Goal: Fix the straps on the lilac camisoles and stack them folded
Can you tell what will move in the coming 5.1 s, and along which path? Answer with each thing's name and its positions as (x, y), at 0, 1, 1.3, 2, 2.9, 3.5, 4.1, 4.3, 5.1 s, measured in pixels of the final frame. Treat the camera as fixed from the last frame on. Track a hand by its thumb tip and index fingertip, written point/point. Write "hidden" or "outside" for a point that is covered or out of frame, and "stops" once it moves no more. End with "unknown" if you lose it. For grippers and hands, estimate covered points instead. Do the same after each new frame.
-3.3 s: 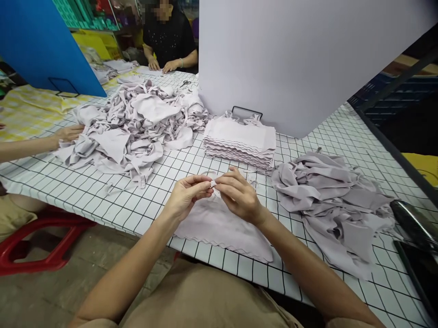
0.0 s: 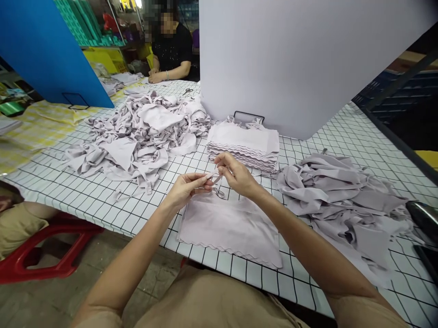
left hand: (210, 177)/(210, 177) (215, 210)/(212, 206) (215, 209)/(213, 209) (216, 209)/(211, 211) (213, 201)/(210, 198) (218, 193)/(215, 190) (219, 188)/(217, 192) (218, 190)/(216, 193) (213, 208)/(218, 196)
right hand: (222, 168)/(215, 165) (219, 197)/(219, 199) (215, 201)/(216, 205) (217, 202)/(222, 209) (240, 178)/(237, 183) (217, 181)/(218, 185) (221, 177)/(224, 183) (221, 176)/(225, 181) (251, 168)/(254, 173)

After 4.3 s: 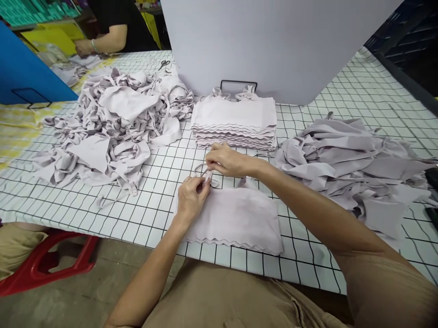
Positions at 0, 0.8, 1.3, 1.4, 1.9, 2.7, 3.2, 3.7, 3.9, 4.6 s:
lilac camisole: (231, 216) (230, 217) (231, 216) (232, 218) (233, 222) (237, 225) (234, 220) (229, 220) (226, 217) (223, 216)
left hand: (208, 181)/(207, 184) (203, 204)/(207, 190) (262, 173)/(252, 176) (271, 175)/(255, 180) (261, 186)/(254, 188) (271, 184)/(259, 190) (260, 189)/(256, 188) (247, 201)/(244, 195) (242, 205)/(238, 202) (243, 203)/(240, 206)
right hand: (209, 165)/(214, 171) (244, 149)/(247, 155) (247, 157)/(251, 161) (252, 159)/(256, 162) (282, 148)/(275, 145) (263, 181)/(254, 176) (263, 184)/(260, 185) (257, 190)/(257, 193) (251, 194)/(252, 197) (244, 199)/(245, 203)

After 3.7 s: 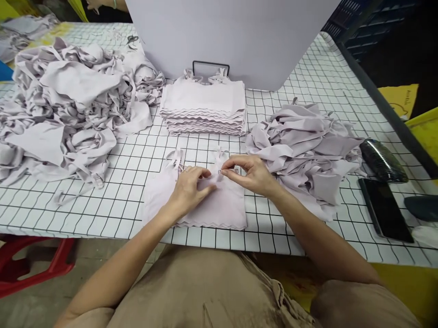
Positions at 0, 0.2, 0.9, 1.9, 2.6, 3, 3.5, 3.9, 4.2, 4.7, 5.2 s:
left hand: (215, 183)/(212, 178) (213, 189)/(209, 186) (214, 186)/(211, 189) (213, 187)/(211, 190) (213, 187)/(211, 190) (213, 187)/(211, 191) (211, 186)/(210, 189) (208, 187)/(212, 192) stops
right hand: (222, 172)/(222, 175) (218, 176)/(219, 180) (213, 182)/(214, 186) (212, 183)/(214, 187) (213, 183)/(214, 187) (213, 183)/(214, 188) (215, 185)/(213, 188) (220, 191)/(215, 196) stops

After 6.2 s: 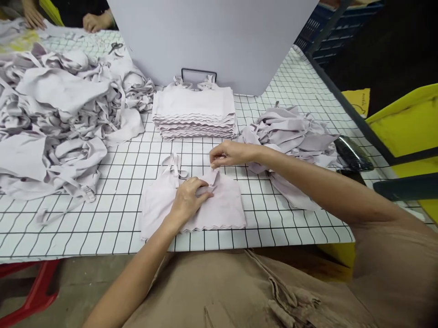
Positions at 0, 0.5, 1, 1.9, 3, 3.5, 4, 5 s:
lilac camisole: hidden hidden hidden hidden (276, 158) (294, 152) (396, 118) (205, 136)
left hand: (211, 191)/(208, 187) (203, 207)/(204, 185) (189, 215)/(180, 188) (215, 202)/(222, 190) (214, 203)/(224, 190) (305, 189)/(288, 169) unknown
right hand: (212, 167)/(215, 169) (221, 203)/(213, 181) (223, 167)/(217, 153) (217, 157)/(212, 156) (276, 166)/(275, 151) unknown

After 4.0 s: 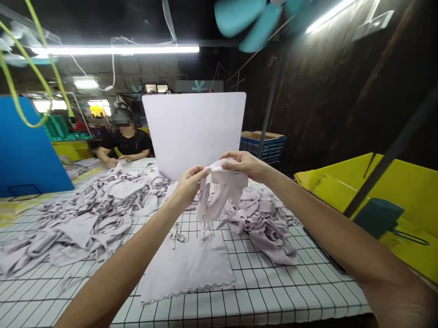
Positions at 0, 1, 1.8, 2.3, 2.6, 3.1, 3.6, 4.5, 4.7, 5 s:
lilac camisole: (222, 189) (190, 197) (187, 196) (206, 195) (202, 186) (191, 192) (175, 205) (166, 205) (163, 205) (179, 192)
left hand: (214, 169)/(209, 173) (189, 173)/(190, 180) (182, 177)/(179, 178) (188, 171)/(188, 181) (180, 181)/(178, 184) (179, 179)/(170, 183) (164, 194)/(156, 194) (174, 186)/(171, 184) (174, 183)/(171, 182) (161, 182)/(155, 184)
right hand: (220, 165)/(220, 163) (193, 192)/(189, 187) (194, 174)/(192, 180) (200, 170)/(203, 171) (220, 155)/(225, 157) (215, 167)/(214, 168) (203, 180)/(209, 182) (175, 199)/(172, 195) (176, 201)/(182, 203) (191, 173)/(197, 181)

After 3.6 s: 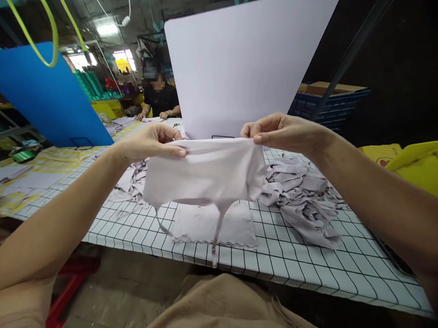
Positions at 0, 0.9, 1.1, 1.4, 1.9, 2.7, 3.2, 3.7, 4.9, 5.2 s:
lilac camisole: (205, 171) (194, 170) (191, 169) (211, 156) (214, 131) (215, 218) (214, 219) stops
left hand: (193, 157)/(183, 156) (205, 147)/(201, 145) (204, 145)/(200, 143) (188, 142)/(182, 144) unknown
right hand: (246, 143)/(252, 146) (205, 164)/(201, 158) (206, 167)/(212, 169) (230, 130)/(234, 143) (248, 125)/(258, 124) (253, 231)/(249, 229) (247, 224)/(242, 220) (206, 184)/(204, 187) (194, 182)/(190, 185) (196, 183)/(192, 185)

